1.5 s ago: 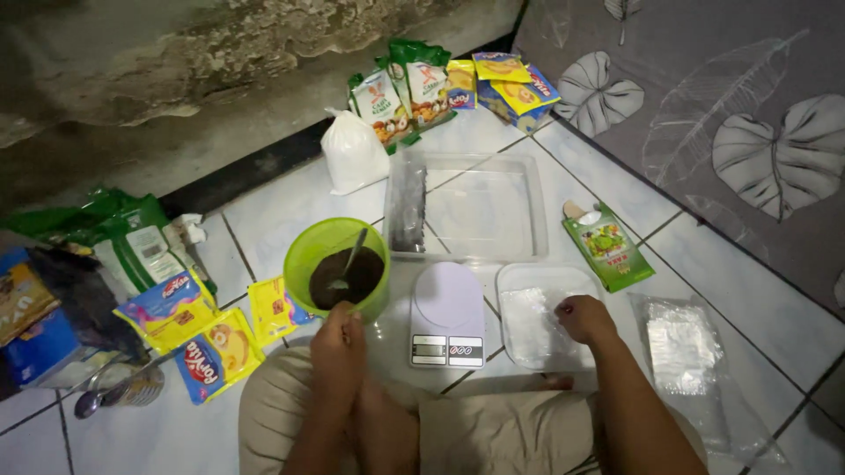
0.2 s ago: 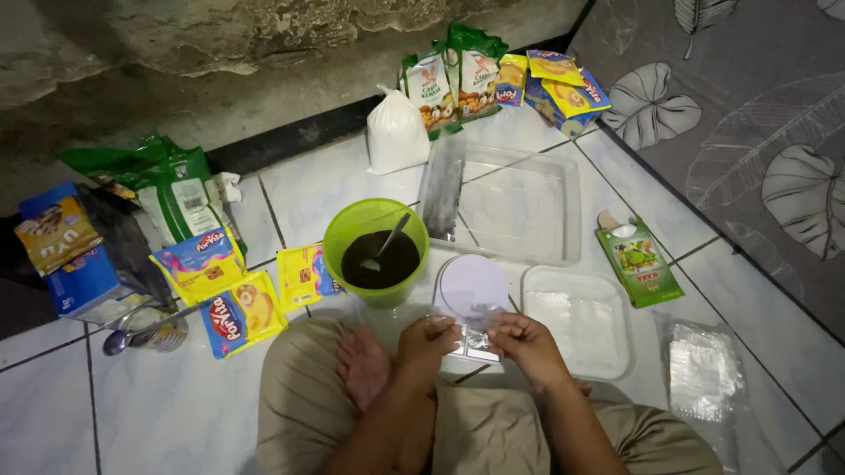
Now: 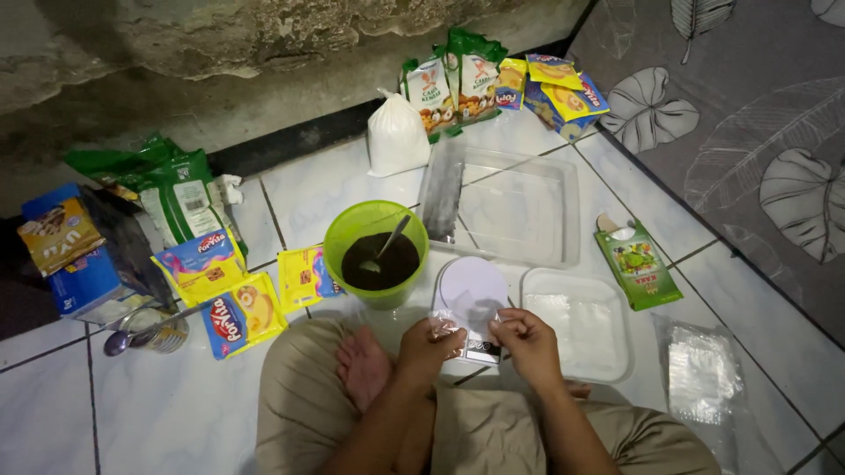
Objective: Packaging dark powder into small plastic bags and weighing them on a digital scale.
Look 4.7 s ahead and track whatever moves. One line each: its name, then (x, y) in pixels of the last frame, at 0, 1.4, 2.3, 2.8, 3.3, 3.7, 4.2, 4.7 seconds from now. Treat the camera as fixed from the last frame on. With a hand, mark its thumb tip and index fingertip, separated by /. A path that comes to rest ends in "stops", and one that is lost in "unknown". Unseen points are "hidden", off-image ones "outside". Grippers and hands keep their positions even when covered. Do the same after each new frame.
small clear plastic bag: (471, 330) (474, 337) (479, 333) (475, 334) (431, 312) (302, 249) (300, 232) (297, 226)
left hand: (465, 332)/(456, 327) (462, 336)/(461, 322) (473, 347)/(475, 346) (463, 333)/(464, 334) (423, 320)/(424, 323) (294, 253)/(292, 252) (292, 240)/(293, 241) (291, 240)/(290, 236)
right hand: (493, 325)/(497, 316) (488, 337)/(482, 338) (484, 347)/(477, 354) (489, 354)/(480, 322) (525, 326)/(517, 300) (409, 255)/(399, 248) (398, 241)/(401, 245) (377, 262)/(385, 261)

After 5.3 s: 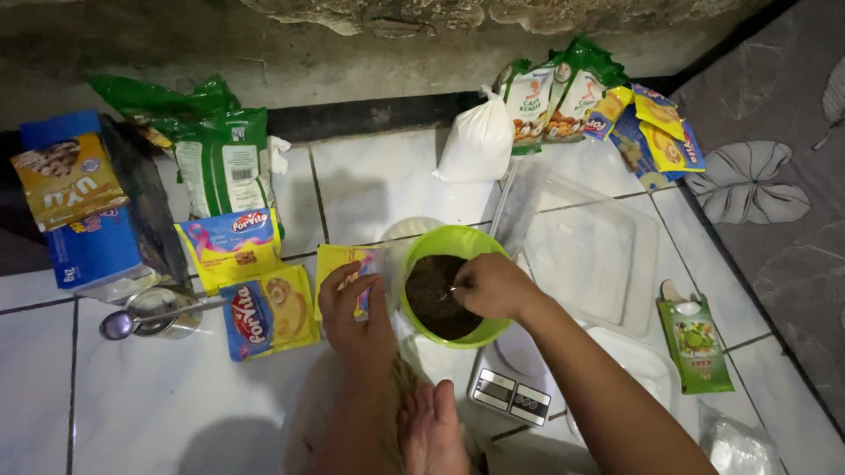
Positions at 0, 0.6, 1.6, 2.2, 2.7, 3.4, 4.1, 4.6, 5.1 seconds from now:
small clear plastic bag: (380, 261) (430, 284) (447, 271) (430, 274) (439, 280) (451, 284) stops
small metal spoon: (449, 293) (503, 278) (510, 245) (439, 304) (466, 296) (523, 276) (507, 275) stops
left hand: (378, 279)/(377, 280) (417, 288)/(410, 291) (425, 266)/(433, 272) (413, 267)/(413, 270) (418, 273)/(420, 273) (420, 263)/(425, 267) (428, 268)/(430, 273) stops
right hand: (452, 294)/(454, 288) (519, 286)/(516, 280) (550, 257)/(556, 274) (455, 309)/(458, 311) (480, 302)/(473, 295) (544, 282)/(539, 279) (530, 280)/(524, 278) stops

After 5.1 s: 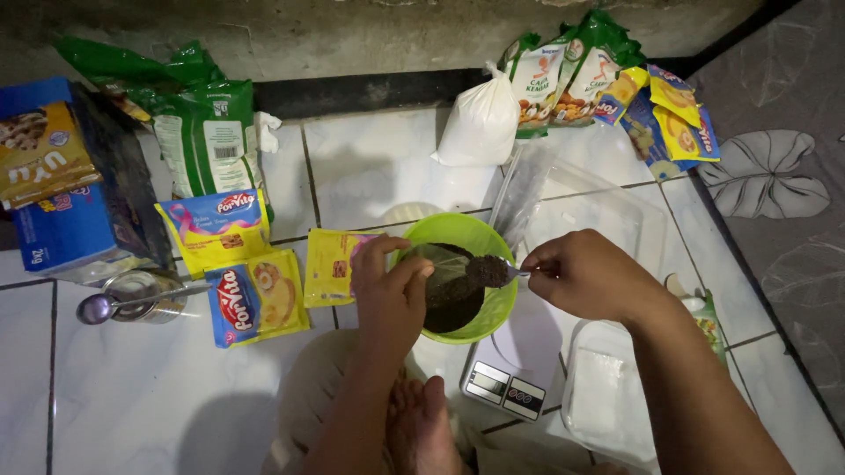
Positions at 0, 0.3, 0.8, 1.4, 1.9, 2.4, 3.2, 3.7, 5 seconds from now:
small clear plastic bag: (446, 280) (446, 277) (448, 278) (447, 269) (447, 278) (447, 278) (432, 268) (433, 272) (458, 284)
small metal spoon: (506, 272) (506, 270) (504, 271) (509, 274) (497, 280) (480, 272) (455, 279) hidden hidden
left hand: (427, 261)/(428, 265) (429, 263)/(429, 268) (433, 267)/(433, 272) (433, 269)/(433, 276) (438, 279)/(438, 284) (434, 276)/(434, 284) (410, 267)/(413, 266) (431, 273)/(429, 268) (415, 272)/(421, 251)
right hand: (530, 278)/(526, 279) (529, 277)/(527, 277) (523, 277)/(520, 272) (525, 278)/(525, 279) (518, 277)/(529, 288) (528, 267)/(526, 276) (456, 284)/(456, 263) (463, 256)/(443, 247) (487, 267)/(479, 261)

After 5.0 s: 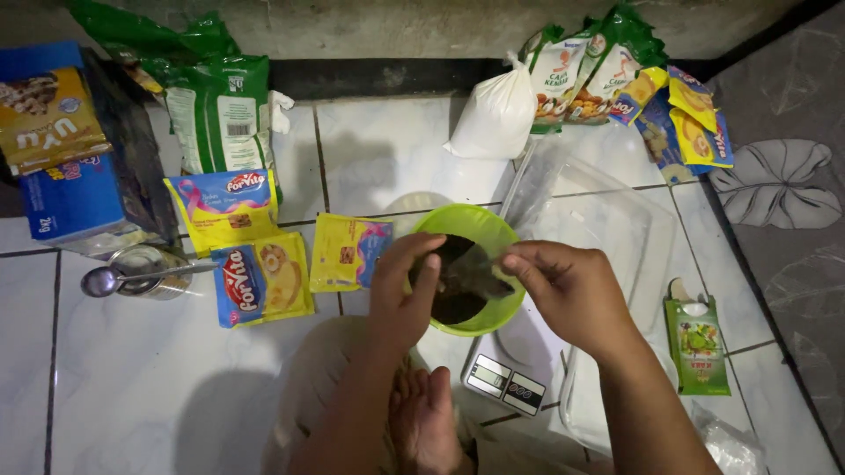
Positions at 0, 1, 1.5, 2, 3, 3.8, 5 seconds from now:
small clear plastic bag: (475, 274) (534, 330) (628, 347) (571, 327) (578, 333) (535, 327) (544, 339)
left hand: (432, 259)/(440, 239) (384, 231)/(391, 234) (385, 228)/(393, 230) (385, 231)/(388, 235) (387, 227)/(396, 228) (385, 229)/(395, 230) (458, 393)/(445, 402)
right hand: (506, 259)/(498, 252) (559, 319)/(547, 312) (652, 338)/(641, 333) (600, 325)/(589, 319) (600, 330)/(587, 326) (564, 320)/(561, 313) (558, 433)/(554, 428)

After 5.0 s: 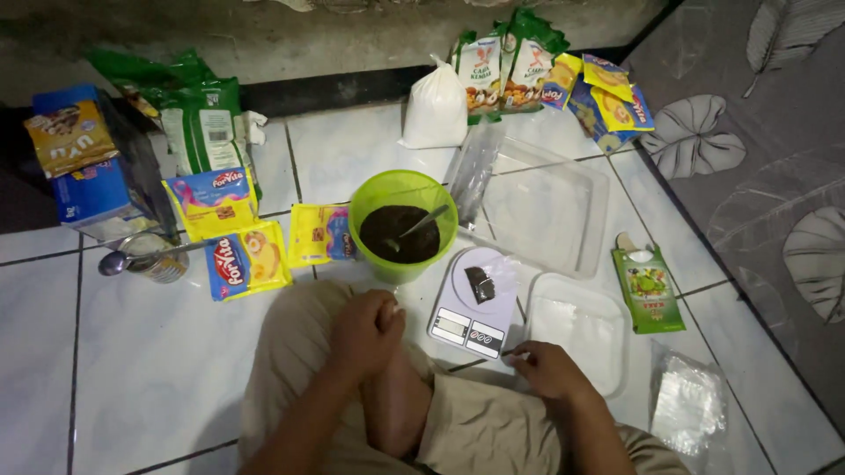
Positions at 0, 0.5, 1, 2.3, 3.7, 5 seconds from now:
small clear plastic bag: (488, 282) (488, 282) (488, 282) (452, 222) (378, 241) (351, 208)
small metal spoon: (415, 228) (415, 228) (415, 228) (415, 228) (433, 216) (370, 198)
left hand: (399, 313)/(389, 320) (402, 303)/(395, 307) (400, 305)/(397, 307) (413, 252)/(449, 241) (358, 255)/(372, 260) (302, 201)/(328, 203)
right hand: (508, 359)/(509, 360) (509, 360)/(509, 361) (524, 344)/(519, 343) (488, 224)/(482, 218) (414, 247)/(420, 252) (378, 205)/(374, 193)

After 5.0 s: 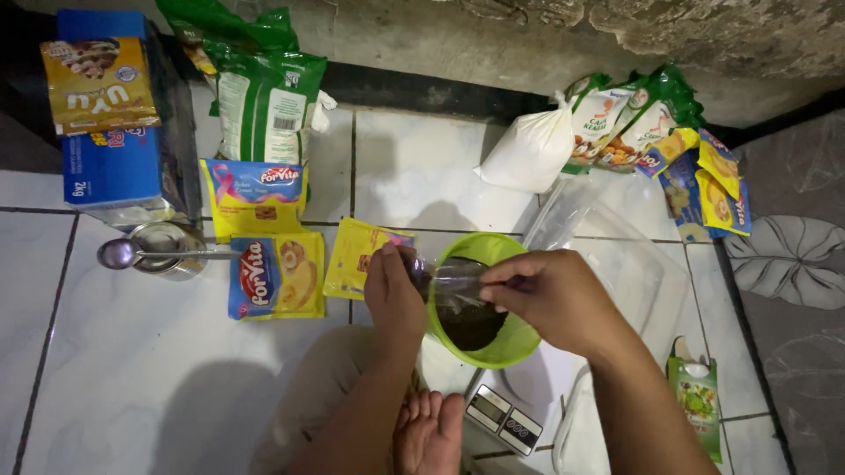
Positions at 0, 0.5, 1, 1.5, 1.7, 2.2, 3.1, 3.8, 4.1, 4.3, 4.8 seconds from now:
small clear plastic bag: (440, 278) (438, 281) (443, 287) (453, 292) (464, 301) (454, 297) (594, 391) (550, 366) stops
small metal spoon: (475, 284) (500, 296) stops
left hand: (379, 248)/(407, 257) (376, 248)/(400, 253) (380, 260)/(400, 254) (386, 259)/(413, 274) (401, 263)/(426, 273) (389, 261)/(414, 268) (360, 257)/(377, 268) (364, 269)/(379, 278) (374, 305)/(387, 319) (392, 381)/(395, 375) (467, 471)/(465, 421)
right hand: (486, 298)/(482, 279) (495, 315)/(487, 306) (461, 323)/(489, 291) (502, 342)/(500, 321) (484, 343)/(484, 330) (538, 348)/(531, 332) (620, 393)/(619, 392) (587, 386)/(600, 376) (585, 398)/(593, 383) stops

